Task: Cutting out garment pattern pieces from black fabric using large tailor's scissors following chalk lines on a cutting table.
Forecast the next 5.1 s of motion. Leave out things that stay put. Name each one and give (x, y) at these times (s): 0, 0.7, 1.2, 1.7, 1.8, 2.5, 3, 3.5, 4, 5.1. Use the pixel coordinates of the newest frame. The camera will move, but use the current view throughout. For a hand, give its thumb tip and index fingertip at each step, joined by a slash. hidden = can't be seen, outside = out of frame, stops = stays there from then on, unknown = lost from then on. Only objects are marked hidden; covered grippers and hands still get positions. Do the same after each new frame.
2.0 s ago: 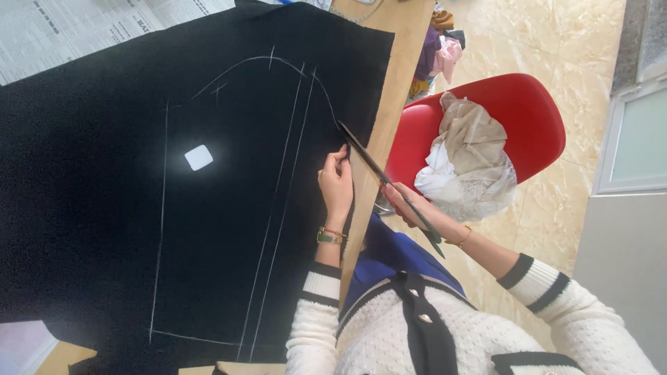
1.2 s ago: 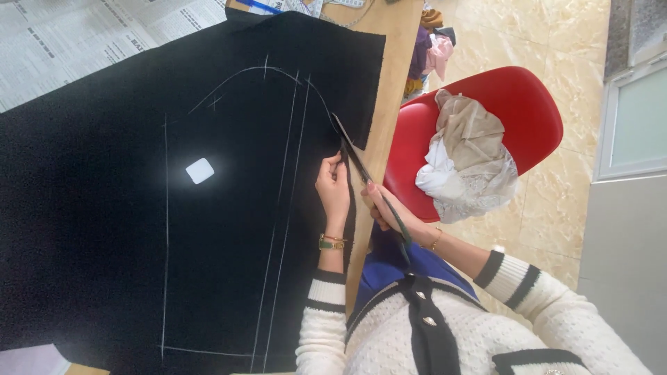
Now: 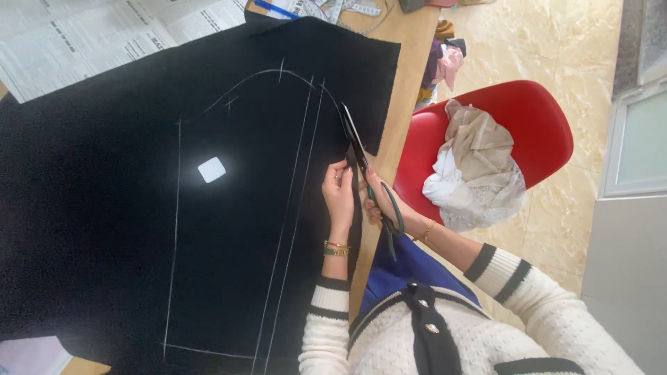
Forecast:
large tailor's scissors: (365, 170) (368, 152) (378, 142) (376, 128) (380, 126) (385, 123) (358, 161) (360, 275) (354, 303) (378, 210)
left hand: (347, 170)/(348, 162) (348, 172)/(348, 165) (349, 172)/(350, 165) (351, 171)/(352, 164) (351, 171)/(352, 165) (360, 168)/(359, 162) (360, 212)/(357, 205) outside/(298, 370) outside outside
right hand: (369, 166)/(358, 186) (372, 147)/(362, 173) (376, 137)/(372, 160) (377, 128)/(378, 147) (378, 126)/(380, 146) (394, 125)/(394, 146) (378, 176)/(367, 175) (382, 287)/(359, 274) (380, 326)/(354, 292) (403, 222)/(371, 205)

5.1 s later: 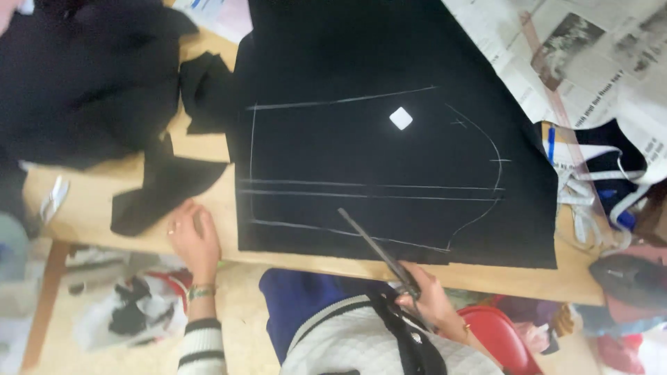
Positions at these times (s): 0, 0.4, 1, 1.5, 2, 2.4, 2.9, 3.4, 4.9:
large tailor's scissors: (399, 272) (454, 263) (496, 269) (525, 285) (543, 290) (536, 285) (502, 269) (499, 270) (444, 258)
left hand: (202, 212)/(201, 208) (332, 280)/(319, 269) (405, 264)/(401, 264) (439, 257)/(439, 265) (440, 262)/(445, 269) (441, 264)/(444, 270) (442, 263)/(441, 271) (444, 262)/(445, 273) (450, 269)/(450, 280)
right hand: (396, 298)/(399, 264) (461, 285)/(446, 262) (517, 296)/(481, 272) (536, 316)/(515, 278) (573, 310)/(541, 303) (556, 298)/(542, 307) (515, 281)/(486, 267) (516, 278)/(492, 270) (451, 265)/(455, 270)

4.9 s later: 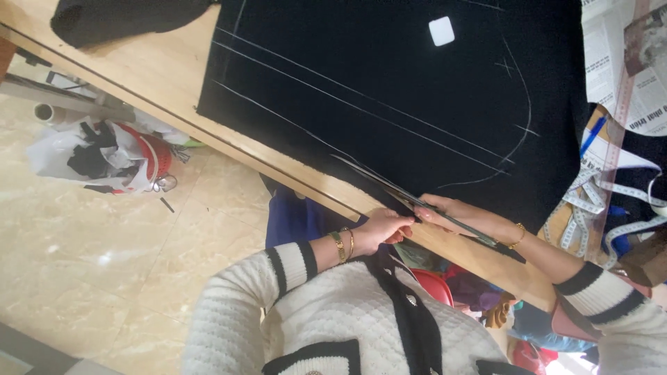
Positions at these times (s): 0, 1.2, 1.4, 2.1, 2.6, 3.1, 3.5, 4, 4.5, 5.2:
large tailor's scissors: (414, 200) (366, 173) (343, 159) (335, 150) (307, 137) (302, 129) (291, 115) (289, 117) (284, 118) (299, 228)
narrow black fabric strip: (360, 184) (315, 158) (316, 155) (298, 149) stops
left hand: (416, 219)/(410, 230) (419, 220)/(415, 231) (420, 220)/(416, 231) (374, 215)/(380, 208) (263, 160)/(244, 128) (265, 162)/(247, 128) (265, 162)/(247, 127) (263, 163)/(246, 129) (253, 154)/(245, 123) (284, 184)/(317, 167)
right hand: (416, 208)/(419, 218) (360, 177)/(375, 192) (339, 166)/(353, 180) (331, 158)/(348, 171) (300, 144)/(320, 162) (301, 138)/(324, 156) (280, 120)/(304, 138) (281, 127)/(305, 141) (278, 121)/(297, 135) (267, 250)/(276, 232)

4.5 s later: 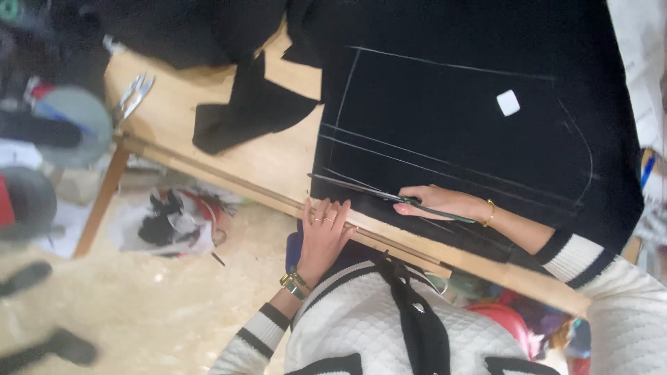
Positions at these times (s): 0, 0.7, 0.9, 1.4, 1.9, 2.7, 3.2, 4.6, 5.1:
large tailor's scissors: (391, 198) (422, 296) (399, 323) (351, 325) (356, 305) (334, 310) (327, 309) (320, 300) (323, 299)
left hand: (357, 228)/(350, 202) (382, 249)/(415, 233) (384, 253)/(420, 236) (399, 251)/(407, 231) (399, 244)/(404, 231) (402, 259)/(402, 243) (410, 239)/(403, 241) (398, 253)/(392, 243) (424, 315)/(426, 318)
right hand: (393, 204)/(399, 209) (407, 323)/(396, 301) (385, 364)/(374, 330) (342, 345)/(342, 318) (343, 314)/(349, 292) (322, 319)/(332, 297) (316, 317)/(323, 296) (314, 294)/(316, 288) unknown

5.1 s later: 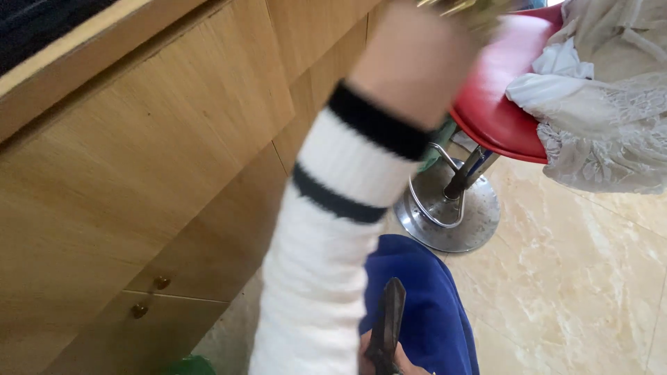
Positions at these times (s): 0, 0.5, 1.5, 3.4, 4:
large tailor's scissors: (390, 340) (393, 335) (382, 334) (365, 307) (273, 208)
left hand: outside (291, 20)/(266, 4) (194, 47)/(73, 16) unknown

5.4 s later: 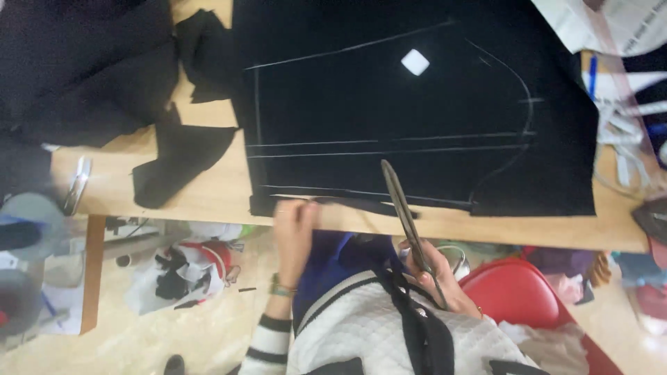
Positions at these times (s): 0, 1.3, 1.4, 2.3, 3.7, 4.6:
large tailor's scissors: (415, 245) (574, 222) (587, 213) (655, 157) (618, 127) (619, 127)
left hand: (307, 205)/(306, 205) (508, 181)/(511, 166) (507, 189)/(510, 170) (526, 166)/(525, 162) (522, 154)/(521, 151) (527, 150)/(526, 149)
right hand: (425, 276)/(402, 248) (604, 226)/(555, 229) (618, 213)/(566, 229) outside/(648, 177) (638, 133)/(593, 136) (637, 130)/(597, 131)

